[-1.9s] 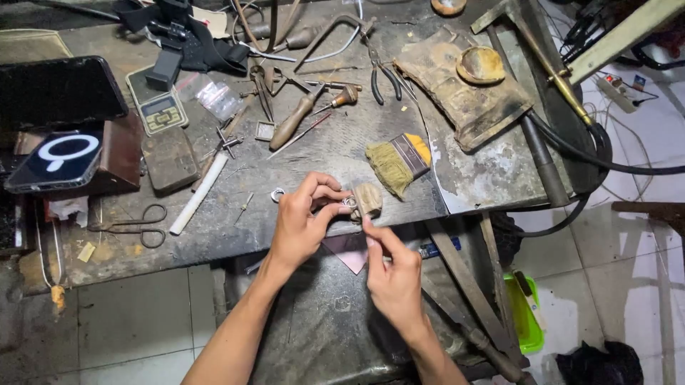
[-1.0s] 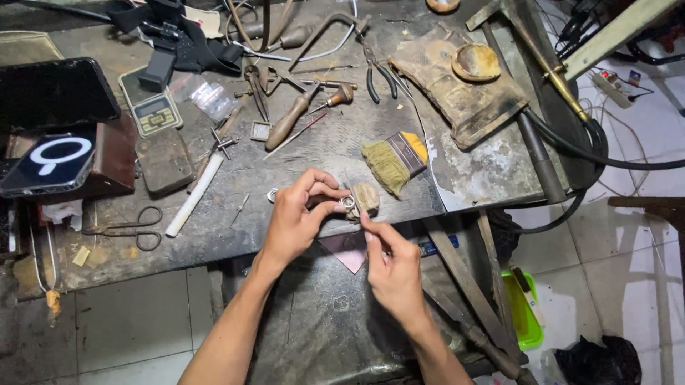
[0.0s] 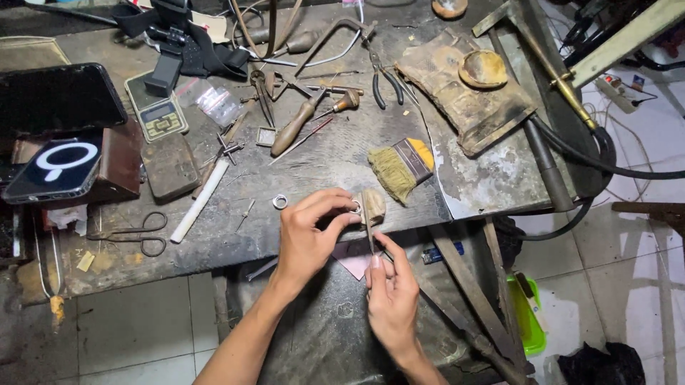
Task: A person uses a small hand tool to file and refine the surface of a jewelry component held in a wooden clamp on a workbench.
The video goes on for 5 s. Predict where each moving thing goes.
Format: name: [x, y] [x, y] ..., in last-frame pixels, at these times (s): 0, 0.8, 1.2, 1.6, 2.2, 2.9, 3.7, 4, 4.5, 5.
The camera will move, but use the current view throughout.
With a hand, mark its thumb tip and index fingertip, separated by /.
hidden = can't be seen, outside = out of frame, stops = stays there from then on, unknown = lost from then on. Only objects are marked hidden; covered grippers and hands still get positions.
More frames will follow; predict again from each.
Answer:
right hand: [374, 262]/[375, 235] [370, 256]/[368, 226] [374, 252]/[369, 225] [375, 262]/[371, 235] [376, 266]/[372, 234] [378, 261]/[368, 229] [391, 282]/[370, 239] [395, 281]/[373, 241] [390, 283]/[370, 239] [383, 266]/[366, 229]

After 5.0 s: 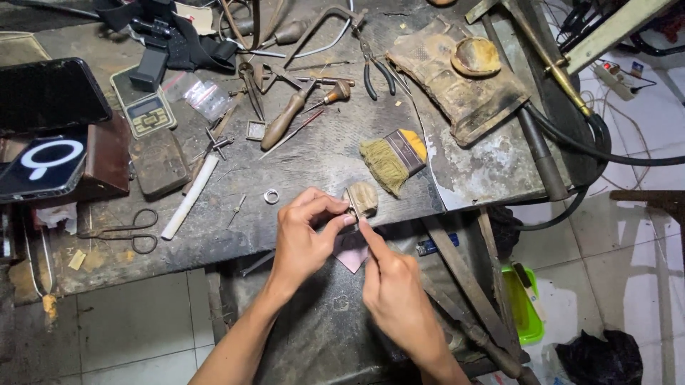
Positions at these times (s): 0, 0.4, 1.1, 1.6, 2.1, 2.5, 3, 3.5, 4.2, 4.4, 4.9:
small metal hand file: [356, 213] [361, 218] [362, 222] [356, 212] [358, 213] [355, 210] [358, 216] [363, 225] [357, 212] [363, 225] [356, 212]
right hand: [376, 259]/[359, 222] [388, 272]/[366, 234] [388, 277]/[370, 240] [377, 270]/[358, 229] [377, 275]/[361, 227] [377, 270]/[360, 222] [379, 280]/[363, 230] [388, 282]/[370, 239] [378, 267]/[361, 226] [391, 281]/[372, 241] [376, 262]/[361, 225]

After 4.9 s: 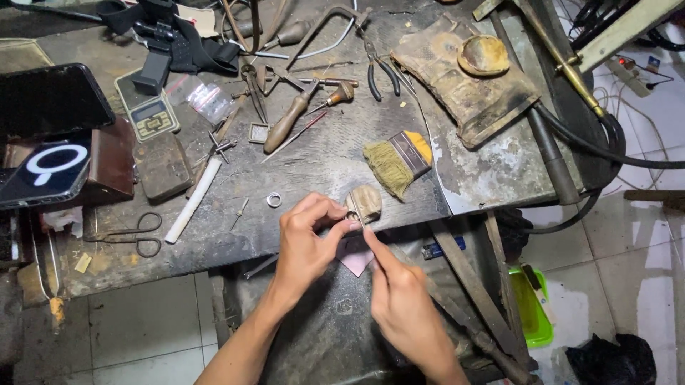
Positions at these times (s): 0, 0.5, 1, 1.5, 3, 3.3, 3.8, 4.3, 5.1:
right hand: [379, 268]/[365, 230] [379, 273]/[365, 237] [374, 278]/[368, 241] [366, 268]/[364, 234] [364, 259]/[359, 233] [369, 256]/[356, 231] [369, 255]/[358, 231] [365, 253]/[356, 229] [368, 248]/[359, 226]

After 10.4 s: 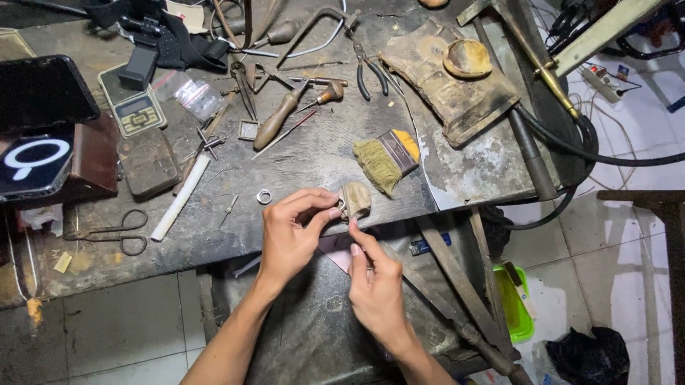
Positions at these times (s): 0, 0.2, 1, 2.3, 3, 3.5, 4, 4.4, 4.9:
small metal hand file: [349, 213] [350, 213] [349, 211] [395, 227] [388, 223] [353, 221] [351, 219] [349, 211] [349, 211]
left hand: [337, 208]/[336, 205] [337, 208]/[338, 202] [343, 211]/[339, 203] [357, 218]/[338, 179] [339, 210]/[336, 198] [342, 210]/[337, 204] [342, 209]/[337, 211] [339, 208]/[337, 211] [336, 207]/[336, 210]
right hand: [354, 250]/[349, 225] [355, 247]/[348, 226] [355, 249]/[347, 224] [384, 252]/[387, 234] [380, 254]/[383, 233] [366, 260]/[359, 237] [360, 258]/[351, 239] [360, 249]/[352, 225] [362, 250]/[351, 227]

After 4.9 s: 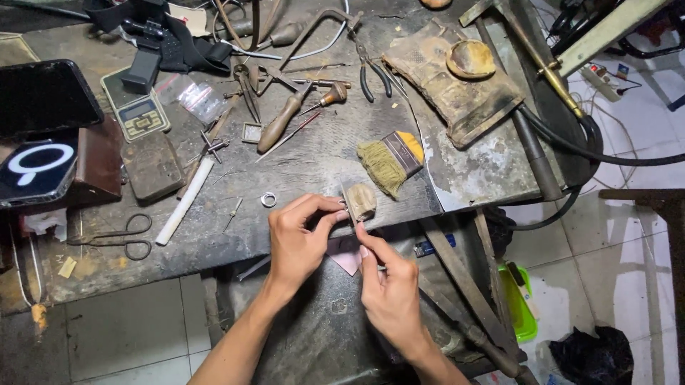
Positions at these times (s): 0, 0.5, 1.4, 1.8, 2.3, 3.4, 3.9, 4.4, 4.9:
dark phone with white ring on case: [32, 169] [32, 169] [32, 169] [32, 169] [32, 169] [32, 169] [32, 169] outside outside
left hand: [340, 209]/[340, 212] [339, 208]/[341, 207] [333, 211]/[341, 209] [333, 211]/[341, 209] [333, 212]/[341, 210] [335, 210]/[342, 210] [126, 197]/[58, 218] [50, 162]/outside [12, 145]/outside

